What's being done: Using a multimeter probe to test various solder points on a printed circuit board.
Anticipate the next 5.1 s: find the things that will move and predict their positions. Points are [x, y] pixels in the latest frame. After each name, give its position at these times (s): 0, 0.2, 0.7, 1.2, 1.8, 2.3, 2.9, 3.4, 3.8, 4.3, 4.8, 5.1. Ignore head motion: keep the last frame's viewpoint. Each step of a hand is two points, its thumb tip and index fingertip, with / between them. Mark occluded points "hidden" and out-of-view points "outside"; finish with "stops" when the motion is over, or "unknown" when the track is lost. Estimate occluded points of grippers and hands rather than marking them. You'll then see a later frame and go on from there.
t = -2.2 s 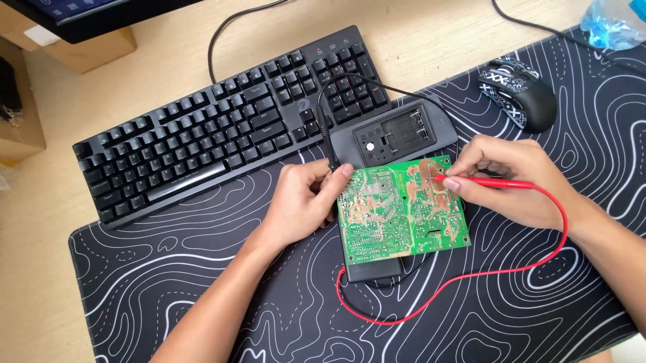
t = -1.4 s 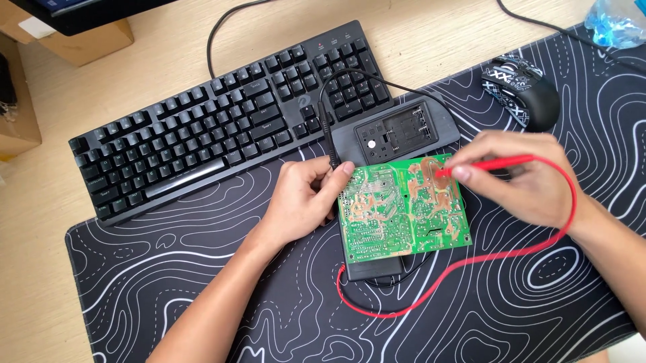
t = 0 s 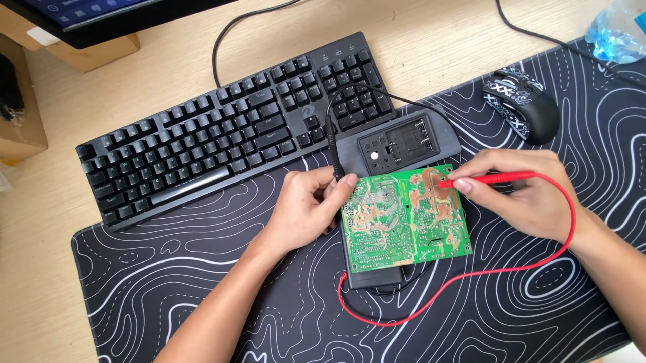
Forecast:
red multimeter probe: [487, 179] [489, 173] [484, 178] [475, 174] [488, 174] [489, 181] [494, 180] [488, 191] [487, 190] [496, 179] [489, 187] [492, 188]
left hand: [353, 178]/[324, 209] [352, 180]/[323, 210] [352, 180]/[327, 210] [349, 176]/[337, 204] [360, 184]/[347, 217] [355, 180]/[324, 209] stops

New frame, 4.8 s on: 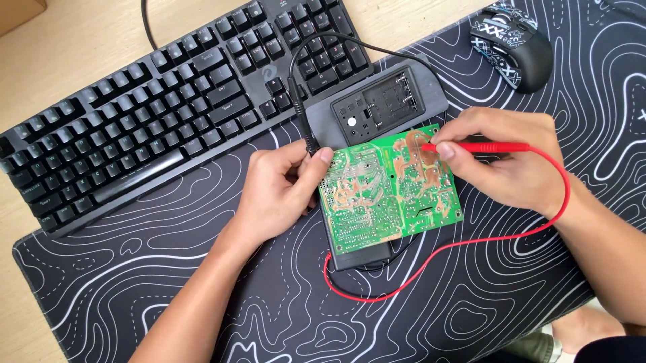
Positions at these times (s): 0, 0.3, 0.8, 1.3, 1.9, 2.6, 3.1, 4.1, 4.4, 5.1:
red multimeter probe: [475, 147] [479, 148] [485, 142] [479, 150] [482, 142] [475, 147] [467, 154] [463, 165] [463, 169] [451, 196]
right hand: [440, 145]/[438, 149] [443, 145]/[438, 148] [448, 139]/[445, 140] [444, 152]/[435, 149] [449, 143]/[444, 140] [442, 147]/[438, 144] [436, 153]/[428, 147] [433, 166]/[420, 157] [433, 171]/[421, 161] [422, 202]/[411, 191]

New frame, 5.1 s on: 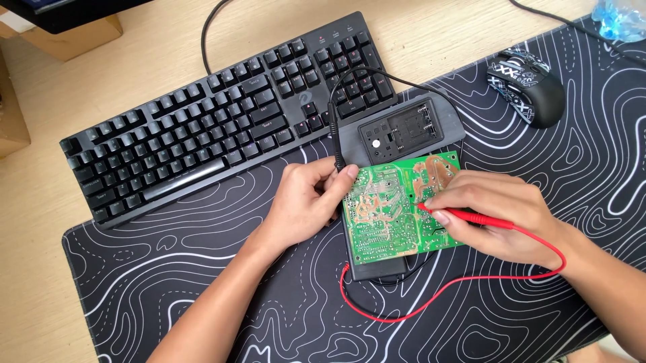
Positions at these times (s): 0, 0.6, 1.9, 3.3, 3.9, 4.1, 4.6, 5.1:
red multimeter probe: [465, 216] [468, 224] [448, 231] [440, 235] [441, 236] [441, 234] [443, 228] [444, 225]
left hand: [353, 170]/[323, 199] [353, 170]/[323, 199] [353, 170]/[324, 198] [355, 169]/[323, 199] [345, 159]/[333, 185] [343, 160]/[329, 187] [342, 163]/[335, 180] [341, 161]/[343, 175]
right hand: [437, 219]/[428, 209] [436, 227]/[426, 218] [423, 241]/[410, 220] [423, 246]/[401, 225] [423, 252]/[402, 228] [422, 243]/[402, 225] [422, 237]/[406, 220] [423, 234]/[409, 218]

